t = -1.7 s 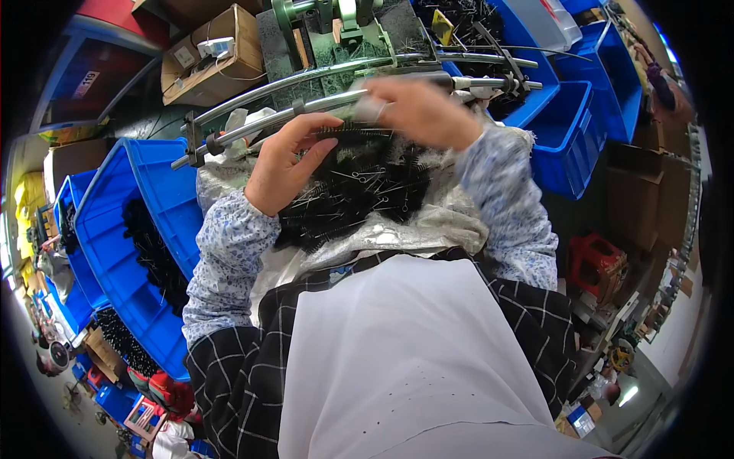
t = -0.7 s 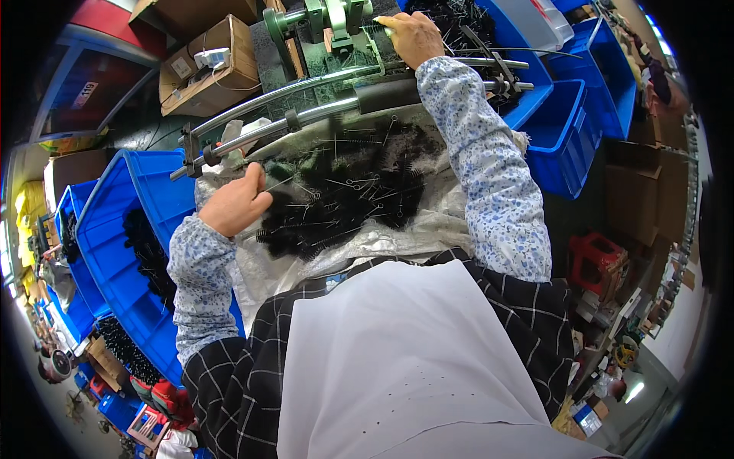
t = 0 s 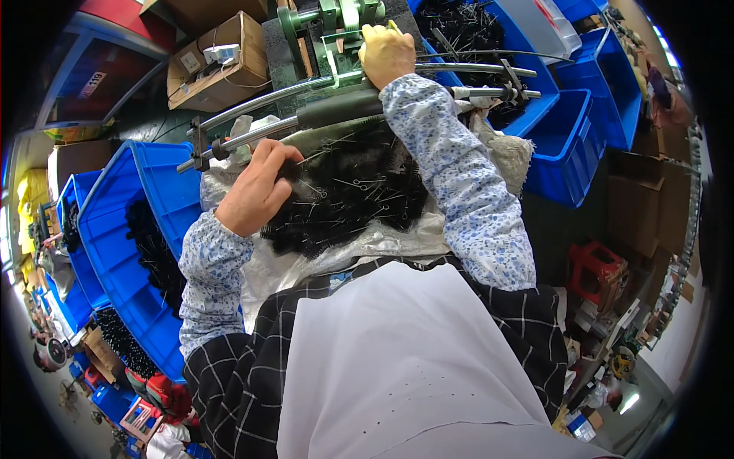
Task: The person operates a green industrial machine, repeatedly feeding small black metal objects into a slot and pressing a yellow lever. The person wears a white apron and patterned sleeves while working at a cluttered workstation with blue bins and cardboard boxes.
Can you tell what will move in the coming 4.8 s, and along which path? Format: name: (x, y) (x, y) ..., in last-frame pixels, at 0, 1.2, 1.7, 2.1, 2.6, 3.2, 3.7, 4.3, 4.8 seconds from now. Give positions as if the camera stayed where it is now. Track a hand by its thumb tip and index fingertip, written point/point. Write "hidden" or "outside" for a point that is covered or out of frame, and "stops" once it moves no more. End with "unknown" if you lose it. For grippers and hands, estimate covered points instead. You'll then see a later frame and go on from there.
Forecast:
sliding carriage with black grip: (339, 109) (397, 97) (397, 97) (396, 97) (341, 106) (403, 96) (403, 96) (403, 96) (392, 97)
black wire-stem brush: (294, 168) (399, 30) (389, 32) (388, 26) (348, 36) (413, 26) hidden hidden hidden
black wire-stem brush: hidden hidden hidden (367, 147) (356, 154) (364, 123) (391, 44) (390, 31) (386, 29)
left hand: (282, 181)/(295, 159) (366, 157)/(374, 128) (368, 161)/(378, 137) (365, 160)/(369, 138) (350, 171)/(358, 147) (357, 135)/(357, 115) (361, 121)/(361, 91) (375, 172)/(389, 153) (350, 168)/(355, 147)
right hand: (362, 45)/(366, 33) (417, 37)/(409, 29) (402, 37)/(393, 26) (407, 38)/(418, 20) (363, 44)/(367, 32) (439, 25)/(434, 19) (407, 51)/(404, 39) (407, 35)/(398, 26) (405, 39)/(407, 24)

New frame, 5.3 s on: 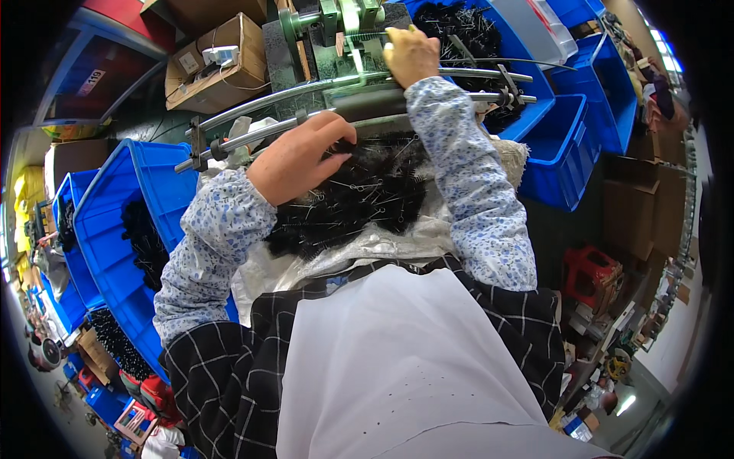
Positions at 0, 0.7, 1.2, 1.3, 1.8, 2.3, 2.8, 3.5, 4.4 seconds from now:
sliding carriage with black grip: (372, 104) (398, 102) (398, 102) (398, 102) (398, 102) (397, 101) (340, 109) (403, 100) (403, 100)
black wire-stem brush: (346, 147) (388, 94) (387, 37) (387, 37) (386, 40) (387, 35) (347, 39) (463, 23) hidden
black wire-stem brush: hidden hidden hidden hidden hidden (376, 152) (344, 146) (368, 109) (386, 39)
left hand: (342, 159)/(348, 139) (388, 108)/(394, 88) (388, 149)/(401, 128) (396, 140)/(405, 131) (390, 160)/(404, 144) (369, 165)/(379, 145) (341, 162)/(350, 139) (354, 120)/(361, 101) (349, 164)/(357, 145)
right hand: (387, 44)/(389, 32) (409, 94)/(401, 74) (404, 40)/(396, 31) (404, 40)/(394, 32) (402, 42)/(394, 32) (406, 43)/(410, 26) (362, 48)/(366, 40) (474, 24)/(472, 17) (403, 40)/(396, 31)

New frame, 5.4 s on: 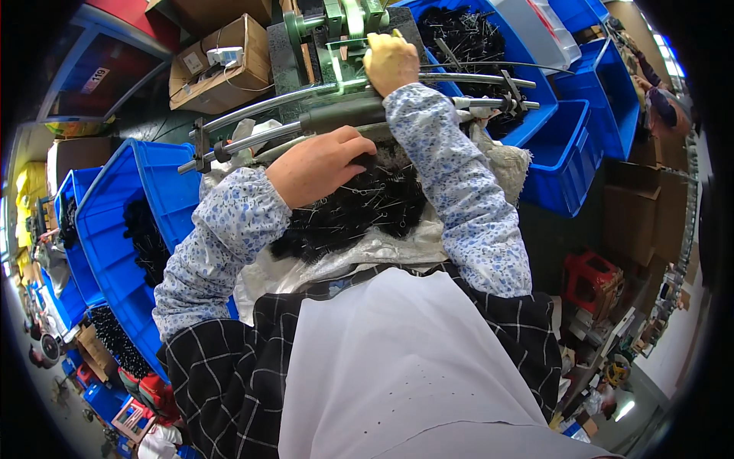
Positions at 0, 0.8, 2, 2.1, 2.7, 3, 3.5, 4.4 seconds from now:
sliding carriage with black grip: (344, 115) (406, 106) (406, 106) (399, 106) (348, 115) (403, 107) stops
black wire-stem brush: (367, 160) (376, 113) (393, 35) (391, 36) (352, 43) (398, 39) hidden hidden
black wire-stem brush: hidden hidden hidden hidden (402, 175) (356, 129) (388, 98) (387, 37)
left hand: (359, 172)/(370, 152) (365, 122)/(373, 105) (359, 190)/(364, 168) (360, 187)/(364, 166) (389, 185)/(403, 169) (345, 143)/(358, 123) (369, 110)/(376, 93) (322, 203)/(330, 184)
right hand: (369, 51)/(372, 42) (468, 31)/(467, 24) (401, 46)/(402, 28) (405, 49)/(410, 30) (371, 52)/(374, 39) (418, 38)/(420, 32) (413, 80)/(406, 67) (396, 40)/(390, 29)

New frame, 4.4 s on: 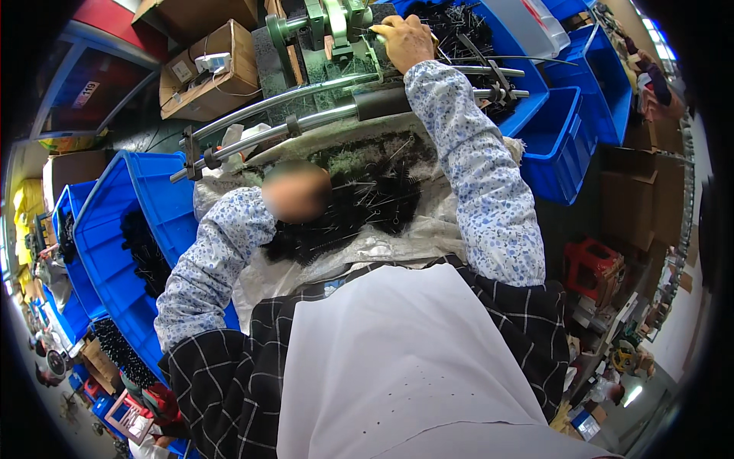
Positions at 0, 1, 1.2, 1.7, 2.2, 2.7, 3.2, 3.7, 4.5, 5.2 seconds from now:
sliding carriage with black grip: (387, 102) (373, 105) (388, 102) (388, 102) (388, 102) (388, 102) (339, 112) (390, 102) stops
black wire-stem brush: hidden (307, 152) (318, 140) (350, 107) (375, 39) (374, 36) (341, 40) (380, 34) hidden hidden
black wire-stem brush: hidden hidden hidden hidden hidden (290, 169) (279, 152) (302, 147) (385, 42) (373, 40)
left hand: (315, 204)/(322, 185) (304, 163)/(318, 141) (304, 151)/(321, 130) (346, 123)/(349, 94) (273, 197)/(286, 177) (294, 182)/(292, 159) (294, 160)/(286, 143) (291, 153)/(297, 136) (343, 176)/(351, 146) (325, 184)/(327, 167)
right hand: (381, 37)/(375, 26) (387, 44)/(389, 37) (409, 31)/(407, 24) (375, 103)/(365, 81) (392, 41)/(386, 32) (389, 40)/(387, 23) (359, 50)/(362, 39) (405, 35)/(406, 27) (404, 46)/(398, 36) (389, 39)/(381, 31)

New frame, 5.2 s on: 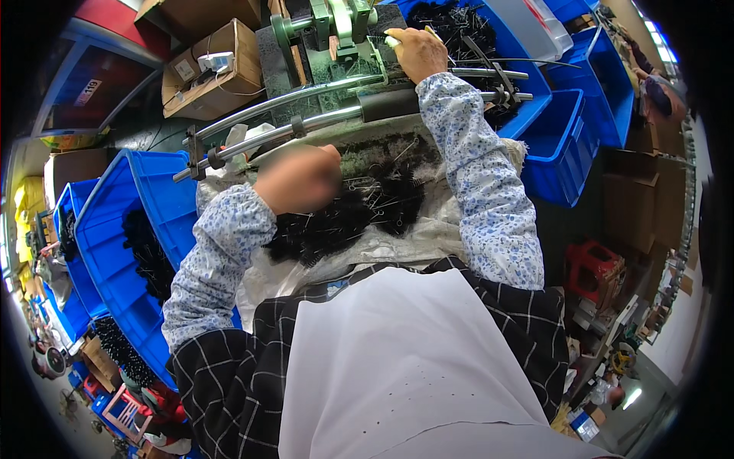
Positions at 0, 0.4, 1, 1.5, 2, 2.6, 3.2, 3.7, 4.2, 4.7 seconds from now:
sliding carriage with black grip: (392, 103) (394, 103) (357, 109) (395, 106) (395, 106) (395, 106) (389, 105) (370, 108) (396, 104) (396, 104)
black wire-stem brush: (378, 40) (382, 35) (355, 41) hidden hidden hidden hidden hidden hidden hidden
black wire-stem brush: hidden (322, 160) (312, 151) (353, 148) (380, 60) (380, 38) (380, 36) (363, 37) hidden hidden
black wire-stem brush: hidden hidden hidden hidden hidden hidden (327, 173) (326, 162) (351, 132) (392, 38)
left hand: (330, 183)/(332, 166) (321, 174)/(327, 150) (313, 162)/(320, 141) (344, 160)/(348, 138) (344, 167)/(342, 134) (339, 168)/(331, 148) (324, 182)/(329, 169) (312, 163)/(319, 147) (338, 145)/(341, 131) (355, 178)/(365, 149)
right hand: (394, 40)/(387, 31) (403, 43)/(408, 26) (376, 46)/(380, 37) (450, 22)/(449, 21) (397, 70)/(391, 56) (397, 41)/(389, 32) (395, 46)/(398, 32) (381, 47)/(382, 33) (449, 22)/(449, 21) (403, 49)/(398, 41)

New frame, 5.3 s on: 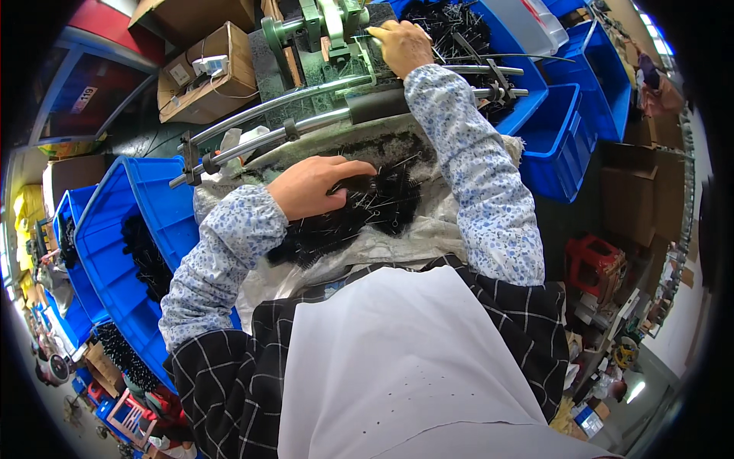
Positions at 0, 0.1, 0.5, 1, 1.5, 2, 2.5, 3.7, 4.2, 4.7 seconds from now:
sliding carriage with black grip: (382, 104) (382, 104) (366, 107) (361, 108) (386, 104) stops
black wire-stem brush: (359, 184) (357, 181) (335, 166) (327, 151) (351, 135) (377, 39) (364, 37) hidden hidden hidden
black wire-stem brush: hidden hidden hidden hidden hidden hidden (328, 183) (342, 157) (366, 125) (373, 39)
left hand: (341, 193)/(367, 172) (339, 191)/(364, 169) (334, 180)/(342, 154) (323, 164)/(332, 142) (337, 151)/(340, 132) (328, 197)/(324, 168) (328, 191)/(327, 169) (328, 165)/(336, 143) (352, 140)/(349, 120) (324, 195)/(327, 175)
right hand: (379, 39)/(371, 31) (377, 39)/(369, 27) (378, 47)/(379, 32) (376, 45)/(379, 38) (441, 19)/(444, 16) (394, 42)/(386, 36) (376, 37)/(368, 28) (403, 27)/(405, 28) (382, 127)/(376, 104) (389, 39)/(383, 33)

